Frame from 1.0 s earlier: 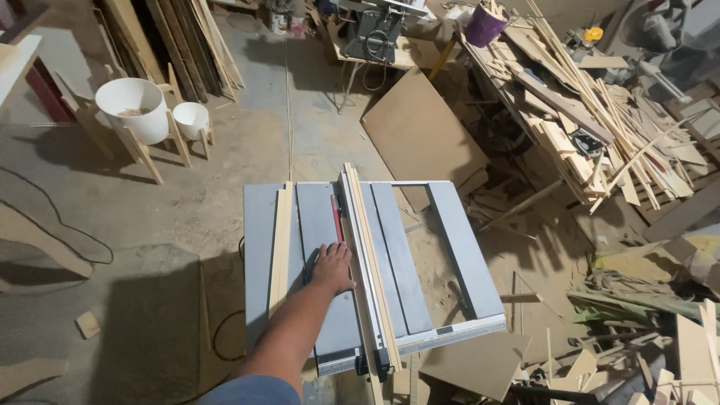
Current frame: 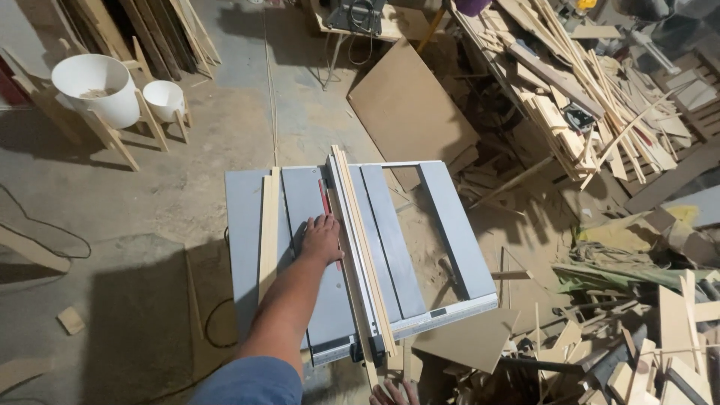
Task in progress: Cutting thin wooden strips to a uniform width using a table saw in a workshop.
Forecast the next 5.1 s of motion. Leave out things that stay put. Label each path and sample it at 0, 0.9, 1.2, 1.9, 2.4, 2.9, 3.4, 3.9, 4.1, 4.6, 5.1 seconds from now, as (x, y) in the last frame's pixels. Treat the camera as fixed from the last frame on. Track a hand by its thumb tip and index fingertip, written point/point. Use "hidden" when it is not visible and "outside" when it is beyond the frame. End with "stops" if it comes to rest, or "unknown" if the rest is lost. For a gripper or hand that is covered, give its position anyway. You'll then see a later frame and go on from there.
thin pale wooden strip: (350, 286) (347, 262) (345, 255) (342, 240) (339, 228) (335, 217) (342, 210) (343, 200) (339, 196) (342, 199) (336, 194)
left hand: (343, 255)/(337, 220) (344, 254)/(340, 228) (346, 261)/(341, 234) (349, 273)/(345, 245) (351, 280)/(346, 252) (348, 287)/(348, 263) (350, 299)/(349, 279) (339, 297)/(352, 263) (339, 293)/(350, 259) (352, 292)/(349, 265) (333, 291)/(329, 274)
right hand: (372, 402)/(370, 394) (370, 402)/(360, 370) (372, 381)/(360, 360) (367, 355)/(352, 332) (359, 360)/(352, 318) (354, 336)/(342, 300) (354, 308)/(347, 294) (353, 306)/(342, 277) (350, 299)/(343, 269) (358, 245)/(361, 253) (339, 183)/(339, 178)

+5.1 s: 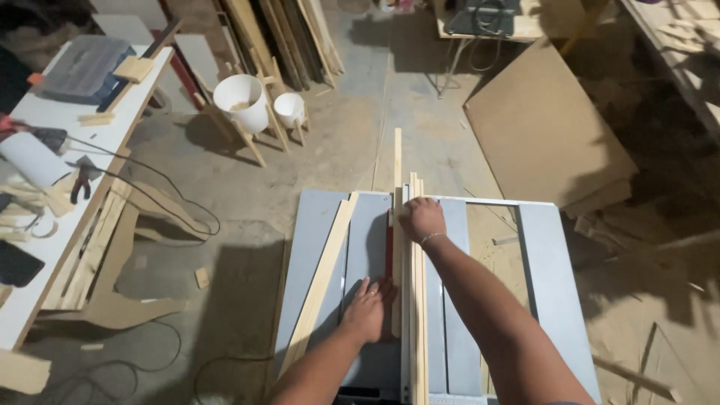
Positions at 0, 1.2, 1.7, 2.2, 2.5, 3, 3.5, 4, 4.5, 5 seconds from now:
thin pale wooden strip: (397, 225) (397, 205) (397, 199) (399, 193) (398, 191) (397, 185) (398, 181) (398, 175) (398, 163) (401, 144)
left hand: (372, 329)/(375, 308) (397, 304)/(399, 273) (399, 297)/(396, 265) (394, 296)/(393, 266) (389, 291)/(386, 264) (386, 274)/(392, 259) (387, 265)/(392, 259) (388, 256)/(390, 252) (389, 244)/(392, 239) (388, 220)/(387, 218)
right hand: (401, 215)/(405, 208) (400, 175)/(397, 163) (396, 167)/(397, 160) (396, 160)/(397, 154) (396, 158)/(396, 151) (391, 179)/(396, 154) (395, 170)/(398, 150) (395, 166)/(398, 148) (398, 155)/(399, 140) (411, 123)/(404, 105)

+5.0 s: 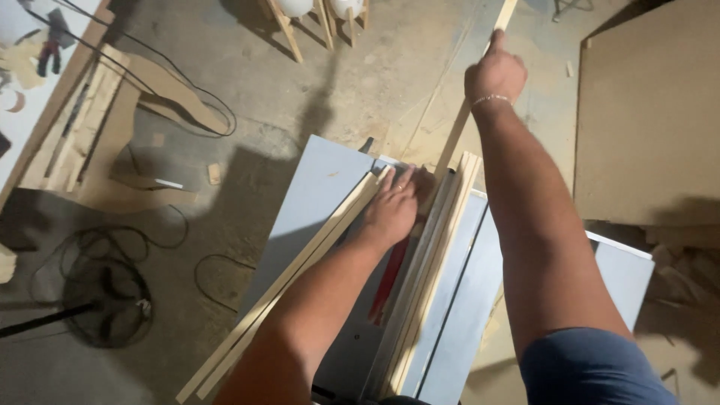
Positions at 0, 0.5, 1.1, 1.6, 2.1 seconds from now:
thin pale wooden strip: (467, 104) (533, 119) (447, 315) (404, 347) (414, 334)
thin pale wooden strip: (279, 282) (279, 282) (279, 282) (279, 273) (292, 255)
thin pale wooden strip: (296, 279) (296, 279) (296, 279) (295, 269) (307, 253)
left hand: (410, 207)/(410, 202) (451, 263)/(438, 251) (339, 392)/(334, 397) (214, 374)/(215, 376) (238, 349)/(229, 324)
right hand: (495, 71)/(496, 37) (563, 88)/(544, 88) (447, 323)/(431, 320) (415, 337)/(399, 340) (419, 331)/(429, 310)

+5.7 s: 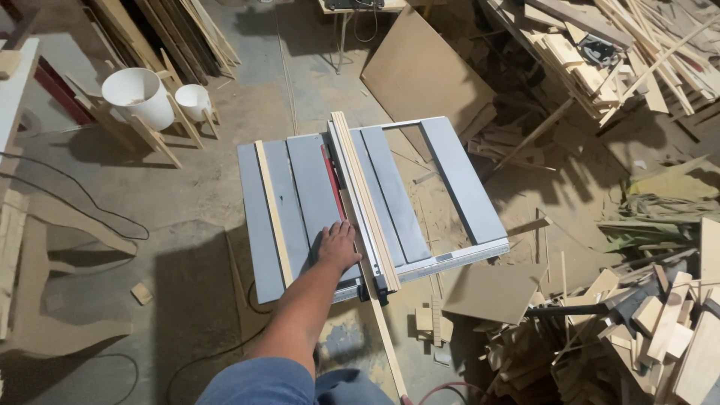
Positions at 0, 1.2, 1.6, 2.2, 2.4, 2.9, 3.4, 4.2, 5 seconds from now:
thin pale wooden strip: (372, 298) (372, 289) (373, 285) (371, 272) (369, 265) (364, 249) (361, 238) (356, 224) (349, 209)
left hand: (362, 256)/(352, 228) (359, 243)/(351, 214) (359, 239)/(351, 210) (357, 230)/(349, 201) (355, 227)/(348, 198) (355, 220)/(347, 192) (353, 213)/(345, 185) (350, 202)/(342, 176) (348, 193)/(341, 172)

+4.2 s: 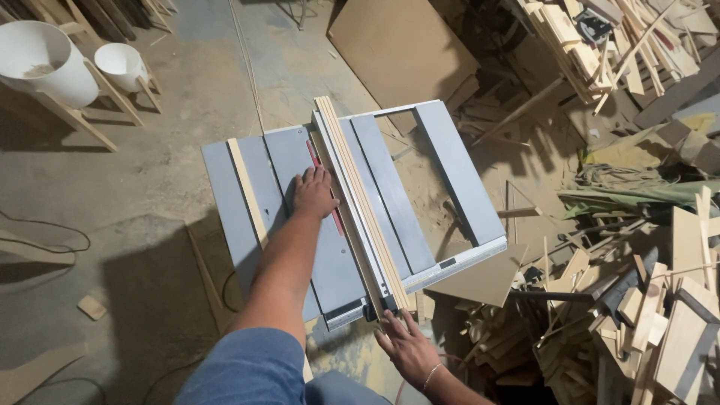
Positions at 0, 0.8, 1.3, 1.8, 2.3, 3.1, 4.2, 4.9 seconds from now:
thin pale wooden strip: (349, 228) (341, 212) (335, 198) (331, 183) (331, 174) (331, 166) (325, 165) (320, 148)
left hand: (339, 200)/(327, 170) (335, 190)/(325, 164) (337, 197)/(329, 171) (342, 208)/(332, 181) (346, 220)/(338, 200) (347, 244)/(348, 228) (340, 253)/(339, 244) (350, 234)/(345, 219)
right hand: (390, 355)/(373, 331) (386, 332)/(361, 308) (376, 319)/(359, 297) (370, 308)/(352, 280) (366, 279)/(357, 267) (365, 270)/(355, 260) (304, 125)/(312, 114) (305, 95)/(307, 101)

